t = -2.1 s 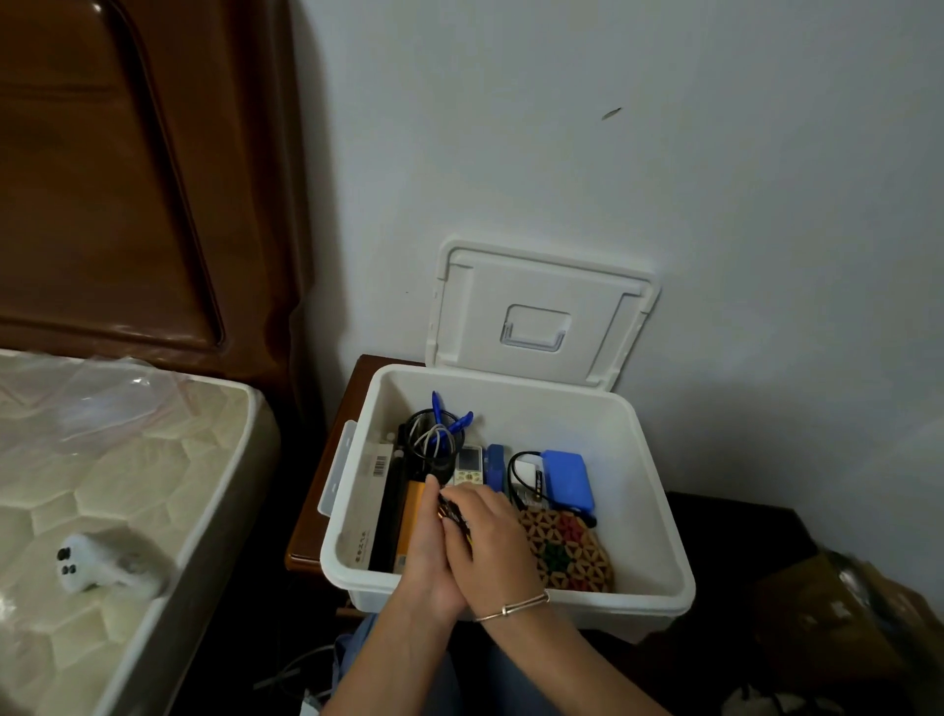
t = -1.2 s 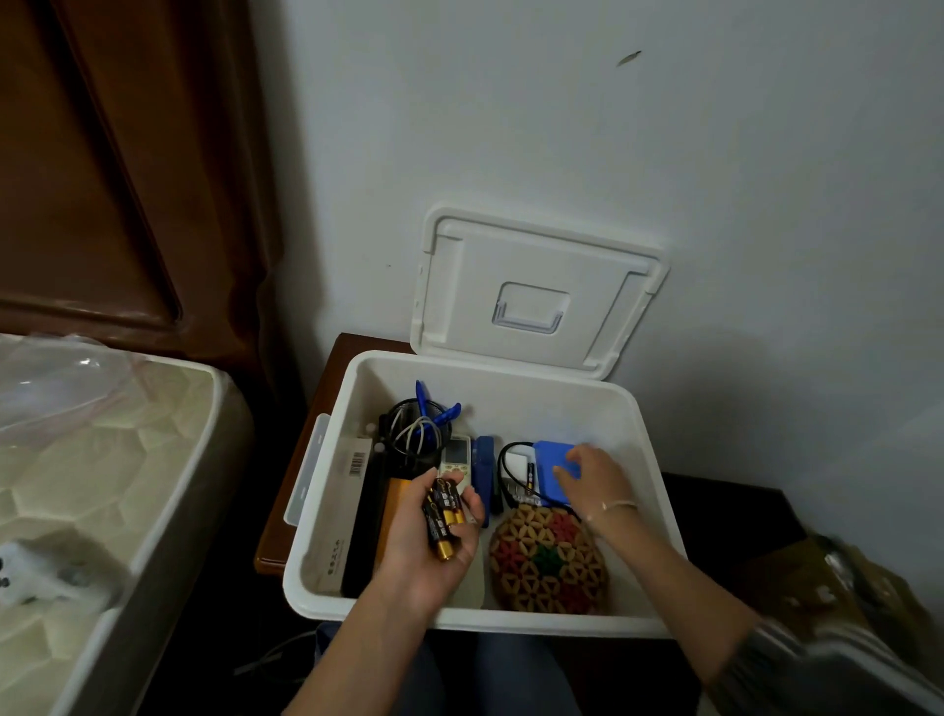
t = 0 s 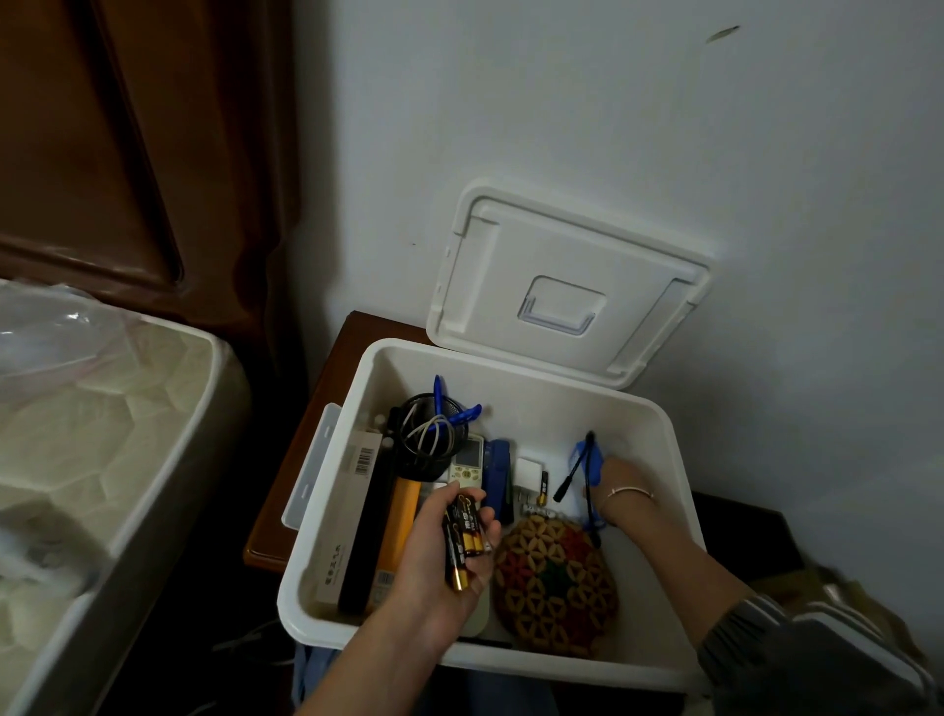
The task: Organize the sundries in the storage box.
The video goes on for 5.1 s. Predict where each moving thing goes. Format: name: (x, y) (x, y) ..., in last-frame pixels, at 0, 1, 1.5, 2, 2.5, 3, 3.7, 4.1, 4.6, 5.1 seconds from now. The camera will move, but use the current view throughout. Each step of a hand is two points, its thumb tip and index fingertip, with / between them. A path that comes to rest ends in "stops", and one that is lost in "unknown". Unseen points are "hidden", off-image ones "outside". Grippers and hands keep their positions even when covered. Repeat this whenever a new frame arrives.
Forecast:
bunch of black and gold batteries: (463, 537) (462, 536) (460, 535) (461, 536) (463, 537) (522, 532) (562, 457) (561, 456) (561, 474) (566, 485)
blue battery pack with black cord: (588, 464) (588, 488) (591, 496) (588, 493) (602, 502) stops
left hand: (465, 484)/(489, 497) (464, 482)/(486, 496) (461, 482)/(482, 494) (463, 482)/(485, 495) (472, 484)/(491, 502) (545, 506)/(549, 517) (567, 458)/(563, 461) (565, 456)/(565, 455) (555, 469)/(555, 473) (557, 490)/(562, 494)
right hand: (593, 499)/(600, 484) (611, 497)/(587, 450) (585, 498)/(594, 459) (605, 513)/(591, 494) (622, 479)/(613, 437) (646, 468)/(663, 440) (652, 455)/(663, 443) (647, 447)/(656, 434) (654, 459)/(660, 445) (655, 468)/(665, 455)

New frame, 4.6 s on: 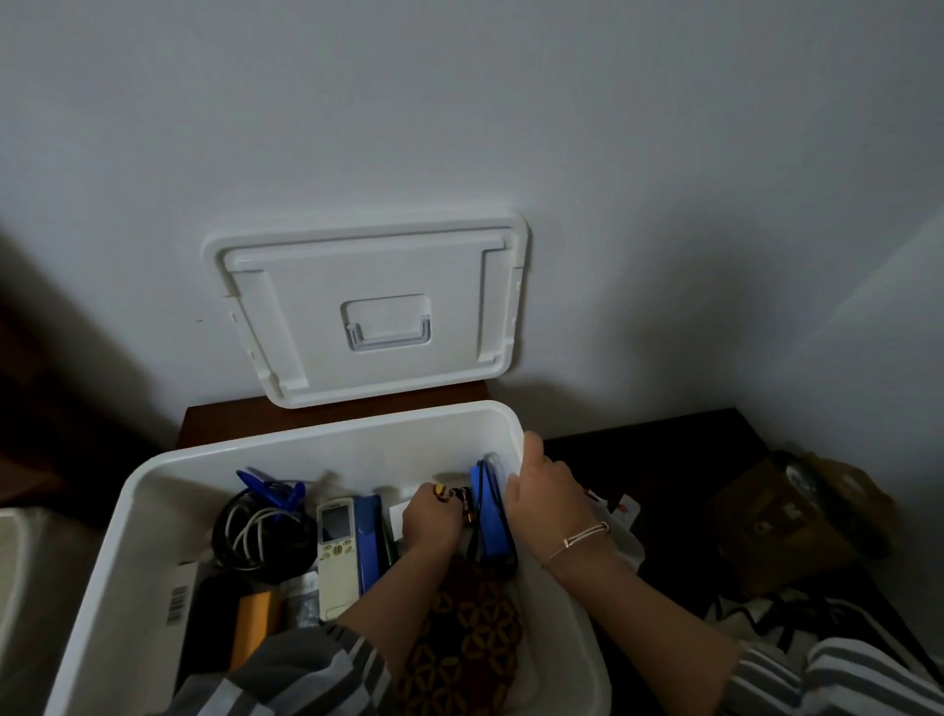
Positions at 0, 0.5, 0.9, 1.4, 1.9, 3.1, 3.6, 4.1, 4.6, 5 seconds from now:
left hand: (446, 494)/(447, 499) (450, 519)/(455, 522) (460, 516)/(459, 531) (464, 506)/(457, 516) (458, 498)/(459, 494) (465, 489)/(464, 492) (471, 505)/(468, 490) (447, 526)/(445, 511) (458, 506)/(458, 490) (466, 498)/(468, 483)

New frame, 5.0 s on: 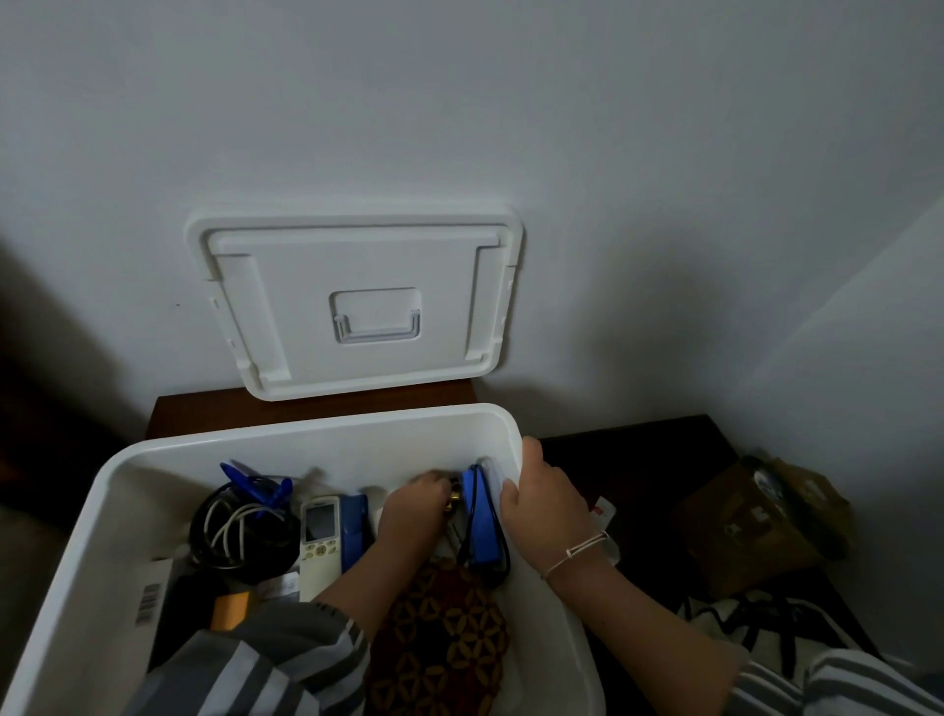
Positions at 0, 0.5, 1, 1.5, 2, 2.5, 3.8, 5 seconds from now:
bunch of black and gold batteries: (453, 495) (441, 494) (452, 491) (451, 489) (448, 498) (451, 502) (437, 506) (450, 512)
left hand: (451, 496)/(452, 481) (438, 500)/(438, 487) (461, 507)/(460, 500) (459, 528)/(457, 503) (432, 543)/(435, 526) (439, 515)/(441, 503) (427, 515)/(439, 495) (444, 502)/(450, 496)

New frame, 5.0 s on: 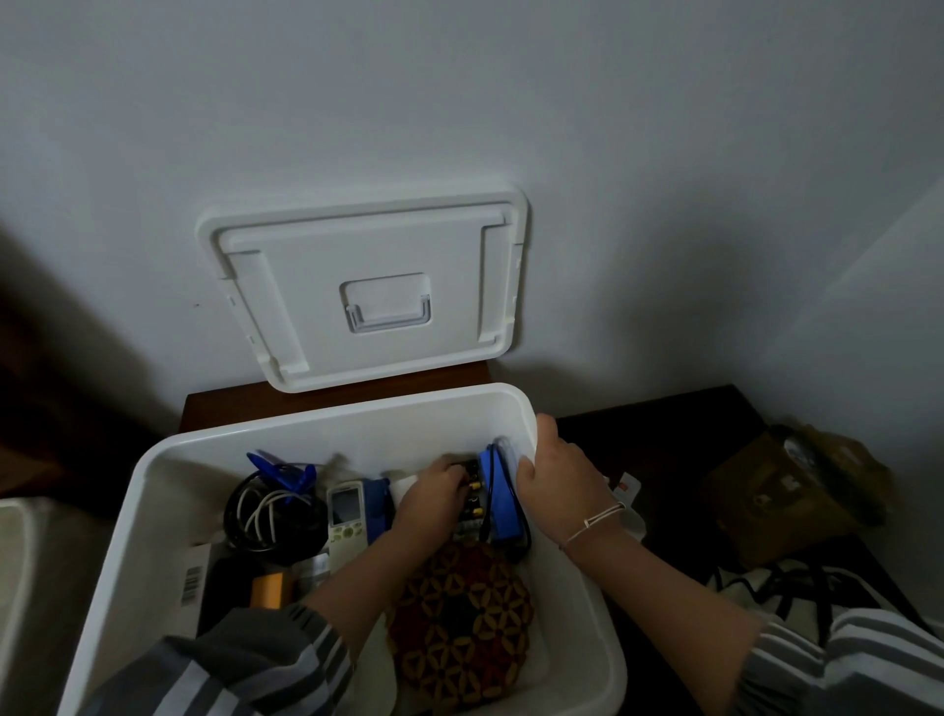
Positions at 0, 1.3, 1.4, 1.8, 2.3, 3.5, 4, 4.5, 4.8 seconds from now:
left hand: (464, 482)/(470, 476) (429, 520)/(437, 496) (419, 547)/(431, 516) (419, 547)/(430, 517) (426, 555)/(440, 526) (423, 519)/(427, 507) (461, 514)/(461, 502) (465, 518)/(469, 511) (468, 516)/(479, 516)

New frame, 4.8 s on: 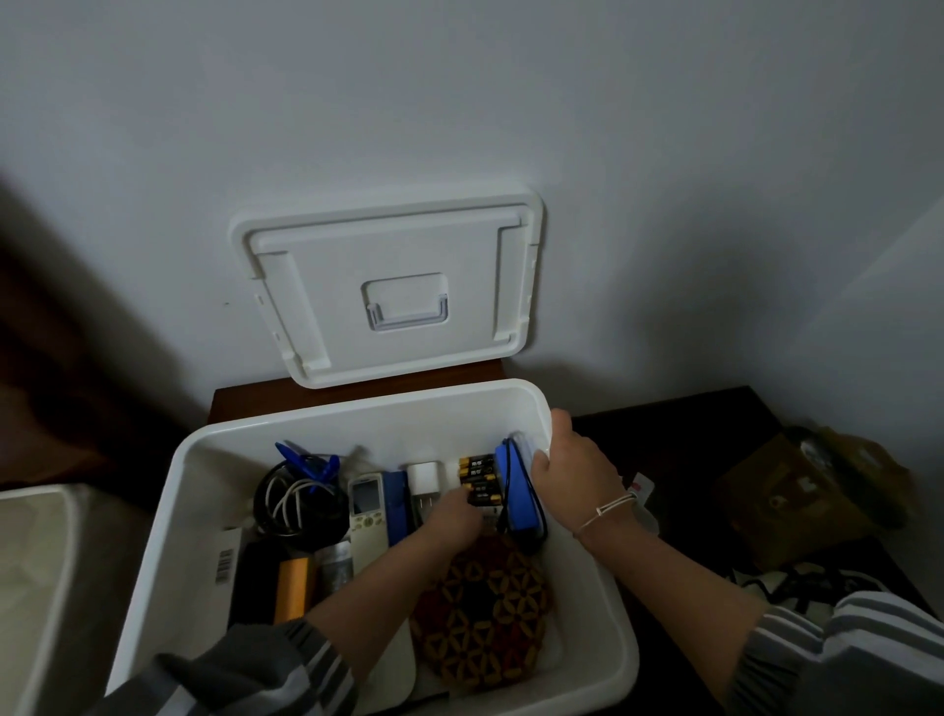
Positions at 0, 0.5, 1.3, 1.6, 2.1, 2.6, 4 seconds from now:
white plastic storage box: (375, 554) (375, 554) (375, 554) (375, 554) (375, 554) (375, 554) (397, 565)
left hand: (483, 508)/(495, 508) (418, 484)/(428, 467) (421, 510)/(426, 484) (420, 495)/(422, 476) (441, 492)/(440, 503) (449, 518)/(456, 513) (152, 619)/(161, 606)
right hand: (538, 440)/(546, 421) (539, 443)/(550, 424) (540, 444)/(549, 427) (536, 442)/(548, 426) (539, 443)/(547, 425) (537, 441)/(548, 426) (564, 538)/(566, 464)

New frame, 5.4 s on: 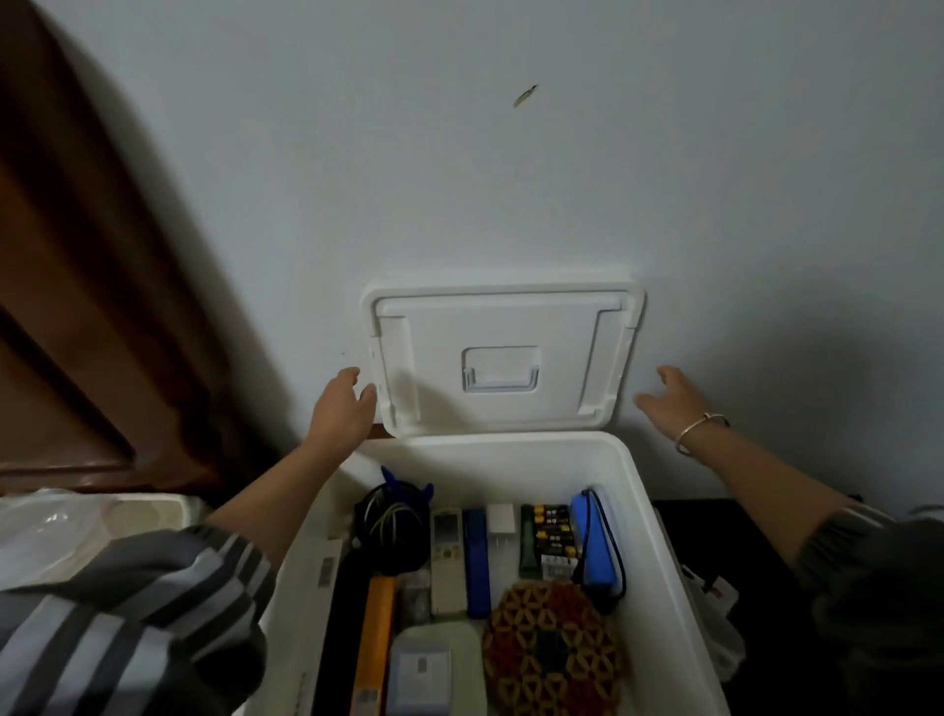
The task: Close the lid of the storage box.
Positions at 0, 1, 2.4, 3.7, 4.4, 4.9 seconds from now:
white storage box lid: (501, 360) (507, 353) (496, 601) (482, 570) (479, 567) (486, 559)
left hand: (370, 382)/(353, 366) (389, 373)/(381, 352) (277, 602)/(297, 560) (303, 536)/(289, 485) (320, 488)/(301, 447) (300, 572)/(300, 587)
right hand: (633, 397)/(658, 370) (622, 377)/(631, 357) (683, 639)/(668, 585) (614, 524)/(646, 469) (600, 490)/(626, 442) (632, 538)/(650, 544)

